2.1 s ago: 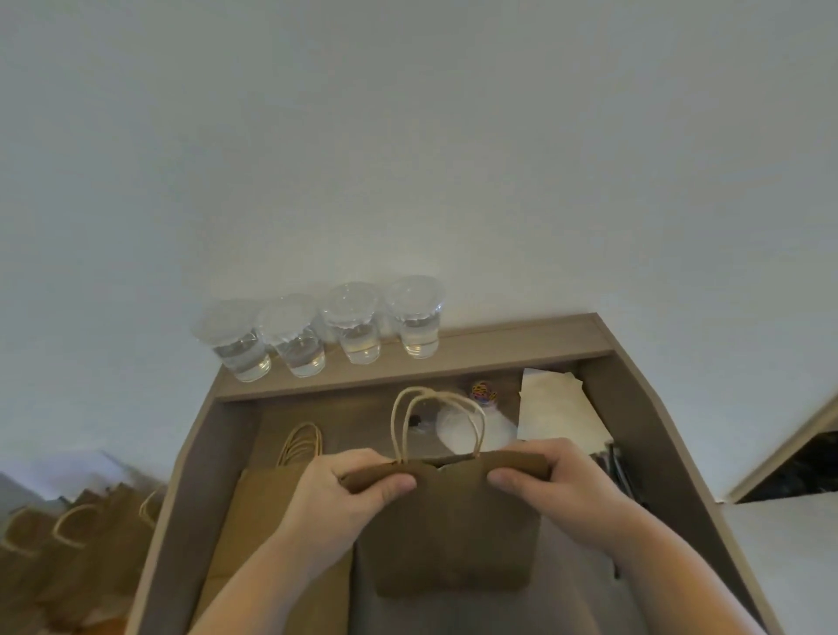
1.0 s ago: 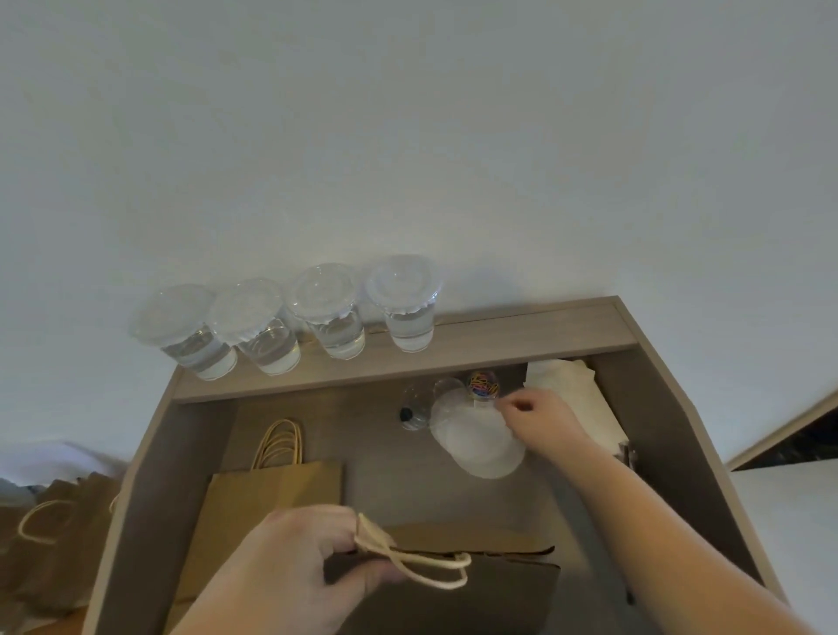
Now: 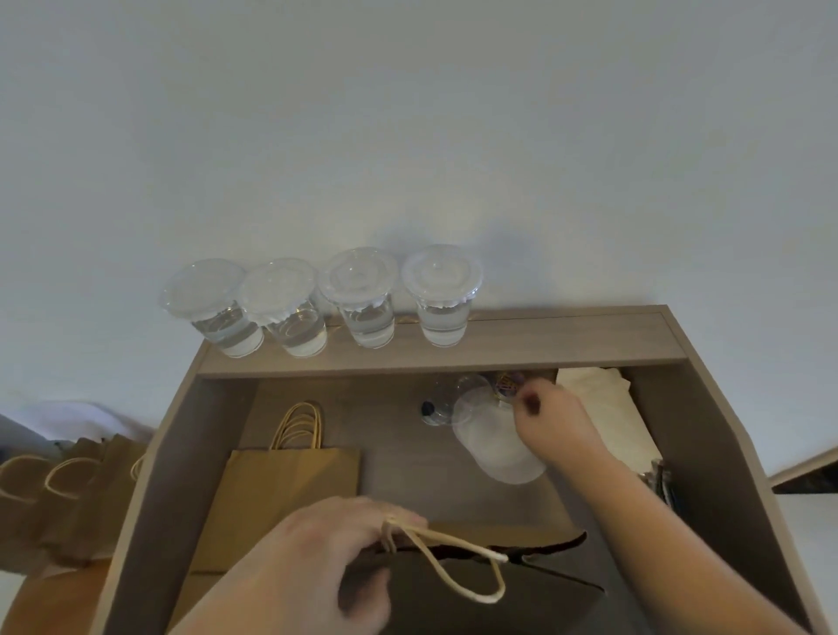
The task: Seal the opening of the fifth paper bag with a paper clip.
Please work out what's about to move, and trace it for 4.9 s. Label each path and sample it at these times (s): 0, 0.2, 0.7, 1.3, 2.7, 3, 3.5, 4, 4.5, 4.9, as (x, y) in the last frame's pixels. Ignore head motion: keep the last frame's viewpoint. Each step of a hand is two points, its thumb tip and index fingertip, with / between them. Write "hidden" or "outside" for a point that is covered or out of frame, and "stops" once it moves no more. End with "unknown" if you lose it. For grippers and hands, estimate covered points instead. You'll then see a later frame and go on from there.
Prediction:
brown paper bag with handles: (478, 583) (457, 593) outside outside outside outside outside outside outside outside
yellow paper clip: hidden hidden (439, 505) (446, 529) hidden hidden hidden hidden (461, 561) (477, 548)
left hand: (382, 603)/(437, 533) (353, 520)/(410, 490) (437, 498)/(436, 504) (443, 504)/(443, 535) (489, 578)/(481, 539) (484, 551)/(470, 526) (477, 564)/(469, 543) (468, 577)/(464, 549) (426, 594)/(432, 520) (386, 547)/(400, 528)
right hand: (518, 409)/(514, 413) (492, 471)/(490, 475) (440, 514)/(430, 505) (446, 528)/(441, 513) (519, 534)/(507, 548) (487, 535)/(480, 545) (464, 546)/(458, 542) (464, 539)/(461, 543) (505, 517)/(499, 524) (530, 589)/(517, 558)

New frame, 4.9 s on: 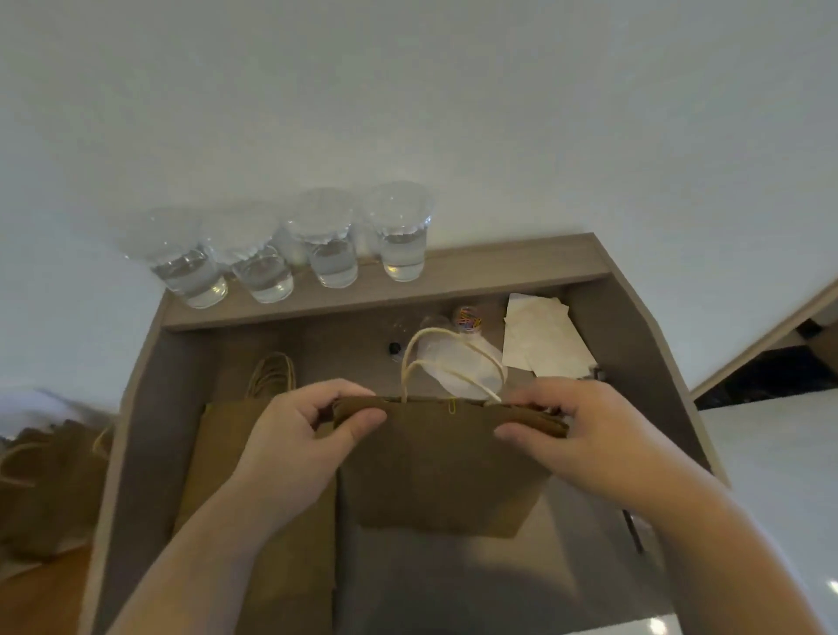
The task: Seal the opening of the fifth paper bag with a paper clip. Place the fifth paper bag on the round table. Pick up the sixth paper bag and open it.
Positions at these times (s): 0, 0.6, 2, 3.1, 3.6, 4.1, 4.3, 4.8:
brown paper bag with handles: (443, 465) (447, 613) outside outside outside stops
yellow paper clip: (452, 407) (408, 543) hidden hidden hidden hidden hidden hidden
brown paper bag with handles: (262, 517) (262, 517) (262, 517) (262, 517) (262, 517) (262, 517) (262, 517) (232, 505)
left hand: (376, 417)/(386, 405) outside outside outside outside outside outside/(39, 570) (281, 590)/(291, 494)
right hand: (496, 432)/(484, 411) (500, 506)/(465, 497) outside outside outside outside outside outside

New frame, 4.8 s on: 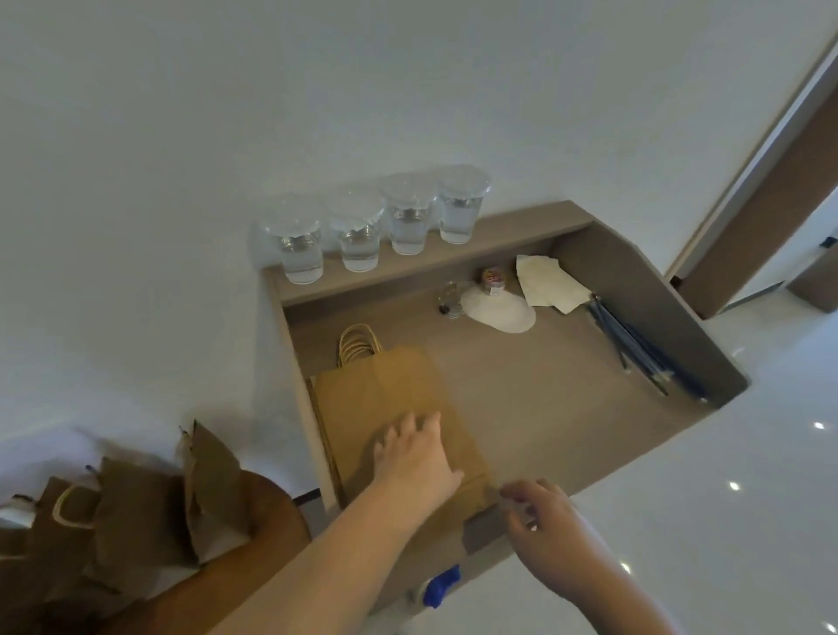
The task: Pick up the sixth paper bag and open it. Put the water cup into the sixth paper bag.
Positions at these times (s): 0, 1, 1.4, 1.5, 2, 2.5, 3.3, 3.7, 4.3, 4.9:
brown paper bag with handles: (390, 426) (469, 354) (490, 327) (500, 330) (504, 308) (505, 336) (564, 315) (545, 307) (541, 316) (555, 348)
lidded clear plastic water cup: (461, 206) (461, 206) (461, 206) (461, 206) (461, 206) (461, 206) (461, 206) (461, 206) (461, 200) (546, 270)
left hand: (464, 462)/(438, 403) (574, 400)/(556, 374) (528, 265)/(538, 268) (530, 276)/(540, 278) (538, 313)/(530, 300) (458, 304)/(447, 267) (524, 275)/(528, 267) (530, 296)/(525, 295) (500, 303)/(509, 298) (503, 290)/(488, 287)
right hand: (503, 502)/(493, 490) (493, 316)/(478, 327) (572, 359)/(535, 321) (588, 350)/(539, 319) (562, 337)/(520, 280) (548, 312)/(535, 301) (580, 280)/(564, 234) (585, 191)/(560, 169) (458, 194)/(462, 156) (571, 284)/(519, 234)

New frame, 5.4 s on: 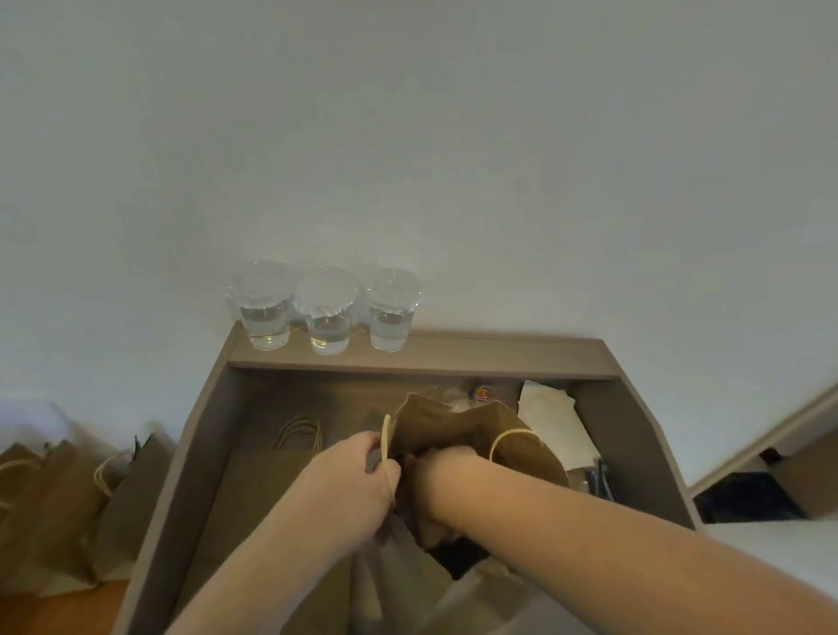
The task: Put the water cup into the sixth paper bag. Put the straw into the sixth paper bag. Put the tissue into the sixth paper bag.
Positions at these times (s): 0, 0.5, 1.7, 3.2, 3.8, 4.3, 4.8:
brown paper bag with handles: (465, 524) (461, 507) (457, 516) (468, 499) (462, 511) stops
lidded clear plastic water cup: (451, 486) (444, 514) stops
black wrapped straw: (603, 521) (603, 521) (698, 375) hidden hidden hidden hidden
left hand: (396, 457)/(401, 456) (414, 453)/(407, 435) (409, 456)/(406, 435) (421, 453)/(415, 420) (405, 457)/(409, 429) (408, 457)/(402, 427) (403, 457)/(410, 427)
right hand: (423, 495)/(419, 472) (598, 357)/(590, 385) (663, 391)/(656, 389) (530, 456)/(548, 424) (551, 457)/(543, 427) (545, 457)/(549, 443) (538, 450)/(545, 412)

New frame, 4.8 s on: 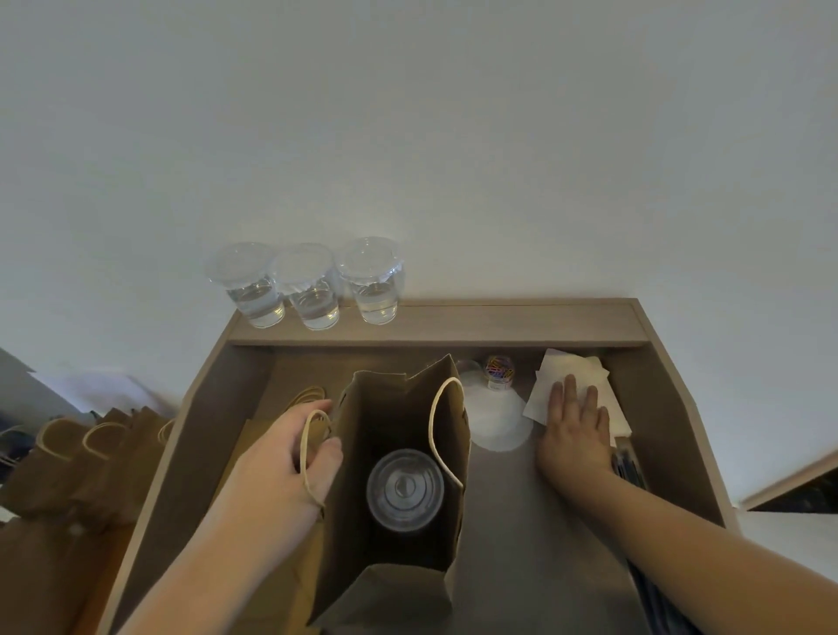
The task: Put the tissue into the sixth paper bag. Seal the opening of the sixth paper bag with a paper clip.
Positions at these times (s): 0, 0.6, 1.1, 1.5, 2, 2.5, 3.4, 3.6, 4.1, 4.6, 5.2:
brown paper bag with handles: (393, 498) (393, 495) (379, 512) (357, 508) (408, 498) (434, 479) (422, 487) (419, 491) (422, 478) (416, 474) (413, 474)
lidded clear plastic water cup: (405, 491) (405, 491) (405, 491) (405, 491) (409, 485) (406, 470) hidden hidden hidden hidden hidden
white tissue: (568, 390) (540, 347) (333, 441) (324, 513) (381, 501) (429, 486) hidden hidden hidden hidden hidden
left hand: (340, 433)/(341, 404) (335, 433)/(331, 406) (319, 434)/(319, 425) (311, 446)/(311, 384) (326, 419)/(352, 416) (342, 530)/(356, 512) (382, 498)/(353, 380) (370, 448)/(359, 441) (361, 449)/(359, 419) (358, 441)/(353, 415) (357, 456)/(353, 407)
right hand: (550, 424)/(563, 383) (572, 346)/(569, 361) (392, 443)/(404, 460) (381, 477)/(382, 450) (398, 630)/(419, 584) (479, 590)/(480, 561) (481, 474)/(474, 449) (487, 464)/(472, 458) (502, 368)/(495, 377) (506, 365)/(507, 383) (503, 385)/(492, 381)

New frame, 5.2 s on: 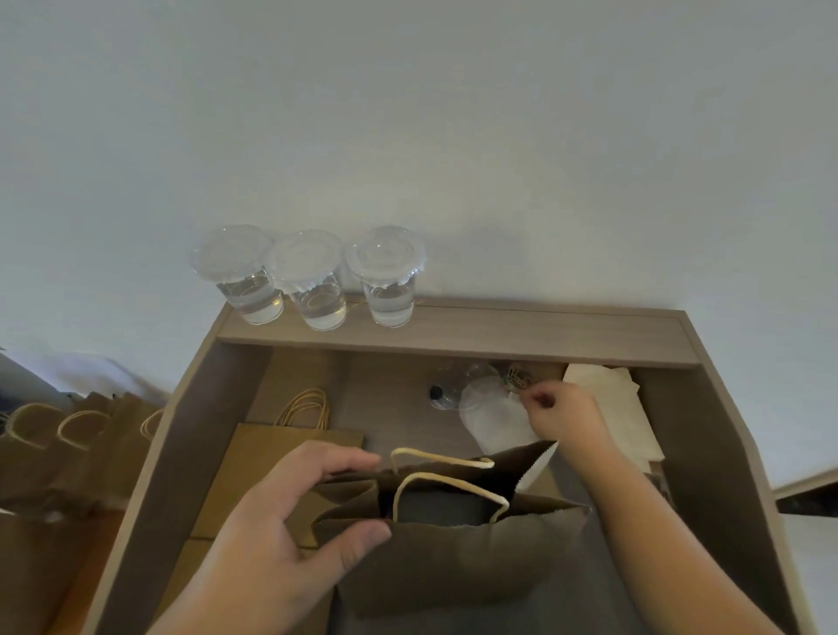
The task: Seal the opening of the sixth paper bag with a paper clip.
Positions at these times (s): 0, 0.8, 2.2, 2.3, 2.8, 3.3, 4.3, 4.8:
brown paper bag with handles: (445, 543) outside (447, 618) (448, 618) (446, 623) (434, 626) outside hidden
red paper clip: (519, 390) (459, 464) hidden hidden hidden hidden (512, 613) hidden
left hand: (381, 534)/(372, 456) (456, 467)/(455, 476) (459, 524)/(456, 503) (458, 521)/(457, 503) (454, 536)/(453, 504) (424, 527)/(428, 468) outside/(374, 605) unknown
right hand: (529, 400)/(516, 394) (469, 465)/(458, 453) (457, 507)/(464, 516) (459, 512)/(464, 515) (448, 508)/(449, 507) (422, 488)/(437, 484) (697, 629)/(621, 571) unknown

